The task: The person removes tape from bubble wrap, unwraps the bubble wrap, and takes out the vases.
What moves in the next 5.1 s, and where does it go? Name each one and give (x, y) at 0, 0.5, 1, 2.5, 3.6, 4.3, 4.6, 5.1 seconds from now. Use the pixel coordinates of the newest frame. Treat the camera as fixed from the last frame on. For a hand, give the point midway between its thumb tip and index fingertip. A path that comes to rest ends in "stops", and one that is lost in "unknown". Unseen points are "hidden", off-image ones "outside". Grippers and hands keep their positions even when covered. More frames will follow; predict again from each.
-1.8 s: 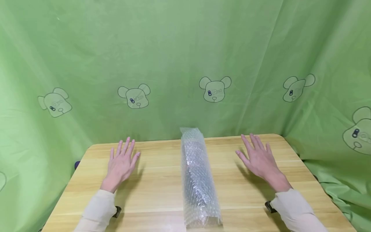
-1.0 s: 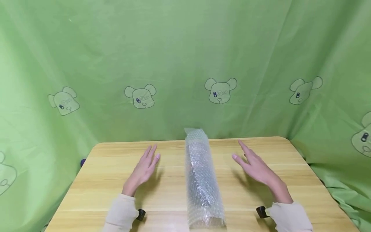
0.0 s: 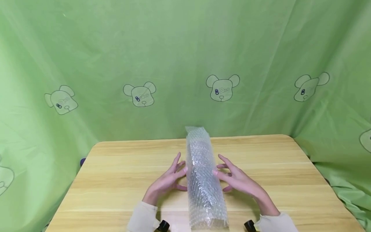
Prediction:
left hand: (193, 160) (198, 167) (198, 167) (200, 166) stops
right hand: (225, 162) (221, 167) (219, 168) (204, 162) (200, 169) (199, 166) (201, 166) (204, 164)

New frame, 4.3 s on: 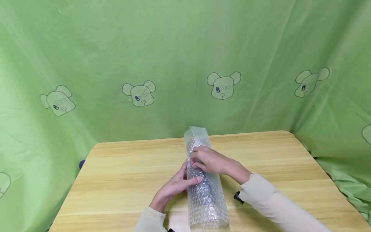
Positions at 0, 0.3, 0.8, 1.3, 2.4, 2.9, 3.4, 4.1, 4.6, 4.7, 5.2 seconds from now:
clear bubble wrap sheet: (204, 178) (204, 178) (204, 178) (207, 178) (215, 179) stops
left hand: (204, 165) (205, 165) (204, 165) (204, 165) (204, 165) (204, 166) (204, 166) (204, 166) (212, 166) (219, 170) (218, 175)
right hand: (202, 165) (204, 165) (207, 162) (223, 161) (247, 168) (249, 168) (243, 164) (235, 177) stops

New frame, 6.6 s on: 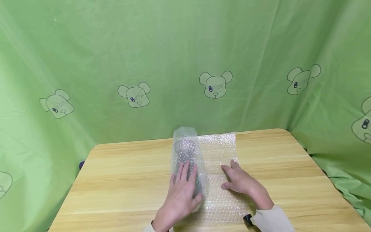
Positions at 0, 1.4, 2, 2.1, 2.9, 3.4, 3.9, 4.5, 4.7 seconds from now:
clear bubble wrap sheet: (205, 179) (190, 178) (187, 179) stops
left hand: (208, 177) (148, 170) (141, 172) (147, 171) (167, 170) (167, 173) unknown

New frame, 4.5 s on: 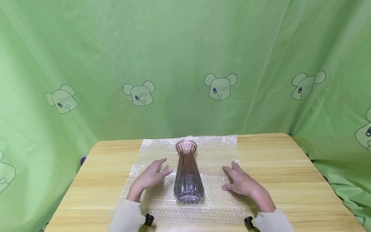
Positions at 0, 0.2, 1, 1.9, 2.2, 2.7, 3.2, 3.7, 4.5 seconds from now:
clear bubble wrap sheet: (186, 180) (186, 180) (186, 180) (191, 182) (192, 184) (197, 188) (199, 191) stops
ribbed tinted glass vase: (188, 172) (188, 172) (190, 172) (186, 158) (186, 151) (186, 139) (191, 129) stops
left hand: (178, 163) (185, 157) (199, 159) (191, 141) (189, 134) (191, 125) (198, 119) (202, 120) (202, 122)
right hand: (230, 175) (227, 172) (225, 179) (230, 182) (233, 184) (237, 189) (241, 195) (241, 196) (243, 198)

